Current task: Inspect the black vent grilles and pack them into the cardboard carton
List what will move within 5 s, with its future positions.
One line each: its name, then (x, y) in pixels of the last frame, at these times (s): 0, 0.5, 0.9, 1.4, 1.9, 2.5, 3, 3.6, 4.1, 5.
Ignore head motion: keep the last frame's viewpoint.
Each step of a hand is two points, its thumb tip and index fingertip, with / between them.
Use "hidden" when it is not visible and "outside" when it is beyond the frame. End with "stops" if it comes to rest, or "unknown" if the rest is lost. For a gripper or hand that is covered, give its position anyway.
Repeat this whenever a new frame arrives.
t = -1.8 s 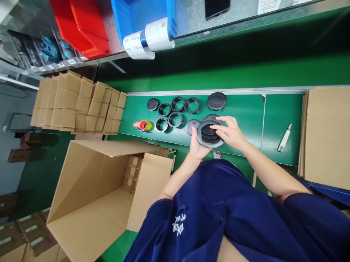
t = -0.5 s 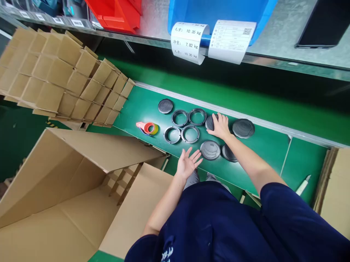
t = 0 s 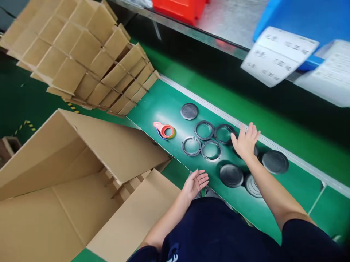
black round vent grille: (189, 111) (183, 119) (204, 152) (244, 192) (257, 208) (226, 150) (211, 166) (243, 195) (233, 192) (224, 130)
left hand: (198, 169)/(203, 171) (176, 151)/(181, 149) (190, 146)/(202, 139) (227, 176)/(246, 173) (239, 191)/(265, 196) (204, 164)/(215, 163) (197, 155)/(211, 148) (228, 180)/(248, 174) (221, 179)/(238, 177) (202, 168)/(203, 169)
right hand: (228, 132)/(236, 123) (186, 119)/(190, 118) (202, 160)/(215, 137) (267, 198)/(250, 181) (304, 216)/(267, 192) (216, 166)/(223, 141) (219, 175)/(211, 160) (274, 211)/(241, 187) (247, 220)/(234, 188) (218, 129)/(224, 117)

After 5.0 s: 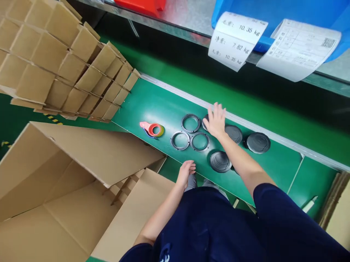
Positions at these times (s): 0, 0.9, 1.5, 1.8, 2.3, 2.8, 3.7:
black round vent grille: (233, 135) (233, 135) (233, 135) (233, 135) (233, 135) (233, 135) (203, 186)
black round vent grille: (211, 122) (144, 159) (108, 179) (114, 172) (109, 174) (106, 180) (106, 180)
black round vent grille: (220, 161) (175, 199) (96, 193) (105, 184) (105, 184) (98, 192) (98, 192)
black round vent grille: (245, 165) (245, 165) (245, 165) (245, 165) (245, 165) (245, 165) (227, 180)
left hand: (193, 161)/(195, 162) (187, 209)/(166, 194) (105, 189)/(95, 189) (113, 180)/(106, 179) (111, 181)/(106, 181) unknown

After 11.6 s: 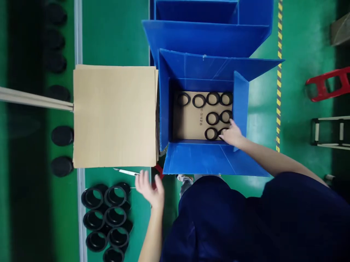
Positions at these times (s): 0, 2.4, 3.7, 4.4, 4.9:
black round vent grille: (62, 166) (62, 166) hidden outside (117, 252)
left hand: (156, 176)/(146, 171) outside outside outside outside
right hand: (221, 136)/(224, 135) outside unknown

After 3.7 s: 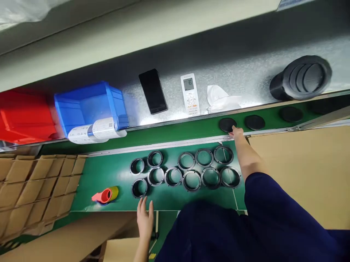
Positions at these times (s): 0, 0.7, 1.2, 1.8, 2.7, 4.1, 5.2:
black round vent grille: hidden (173, 175) (187, 182) (203, 184) (206, 192) (236, 179) (236, 179)
black round vent grille: (254, 122) (254, 122) (254, 122) (254, 122) (254, 122) hidden (211, 184)
left hand: (150, 203)/(147, 197) (153, 185)/(171, 175) (162, 190)/(185, 186) (181, 186)/(204, 186) (194, 184)/(212, 184) (194, 169)/(196, 167) (190, 174)/(213, 172)

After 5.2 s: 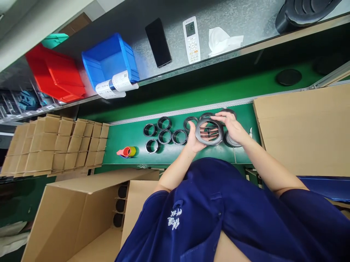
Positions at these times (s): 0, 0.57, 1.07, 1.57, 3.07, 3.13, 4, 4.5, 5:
black round vent grille: (209, 132) (225, 114) (228, 115) stops
black round vent grille: (288, 76) (288, 76) (288, 76) (282, 76) (202, 143) (202, 143) (213, 138) (212, 135) (212, 135)
black round vent grille: (327, 64) (327, 64) (327, 64) (327, 64) (327, 64) (327, 64) (327, 64) (301, 71) hidden
left hand: (190, 121)/(211, 120) (196, 122)/(206, 125) (191, 125)/(199, 127) (199, 122)/(204, 123) (184, 132)/(204, 132) (184, 134)/(203, 134) (200, 150)/(198, 144) (190, 139)/(190, 133) (198, 122)/(197, 122)
right hand: (225, 121)/(210, 120) (216, 125)/(224, 108) (218, 112)/(221, 104) (278, 65)/(275, 74) (213, 131)/(202, 131) (207, 143)/(199, 135) (203, 140)/(206, 127) (282, 57)/(273, 66) unknown

